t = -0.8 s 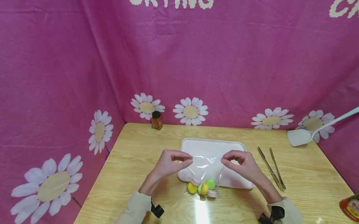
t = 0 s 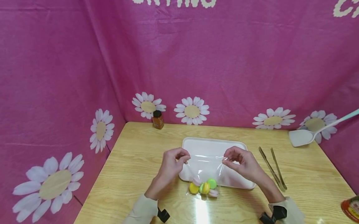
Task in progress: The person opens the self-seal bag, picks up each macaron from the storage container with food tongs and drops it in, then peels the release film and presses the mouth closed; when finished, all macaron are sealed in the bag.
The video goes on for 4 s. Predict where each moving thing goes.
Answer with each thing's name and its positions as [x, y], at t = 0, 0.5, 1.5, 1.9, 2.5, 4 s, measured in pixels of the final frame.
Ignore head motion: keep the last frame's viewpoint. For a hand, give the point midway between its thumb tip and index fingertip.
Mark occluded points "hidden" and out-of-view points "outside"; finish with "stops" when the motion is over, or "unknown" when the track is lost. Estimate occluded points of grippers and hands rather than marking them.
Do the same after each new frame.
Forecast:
clear self-seal bag of macarons: [204, 178] [203, 179] [200, 179] [199, 179] [197, 178] [152, 161]
left hand: [192, 155] [193, 153] [190, 158] [190, 158] [187, 158] [144, 141]
right hand: [224, 158] [200, 157] [196, 161] [198, 162] [208, 164] [168, 145]

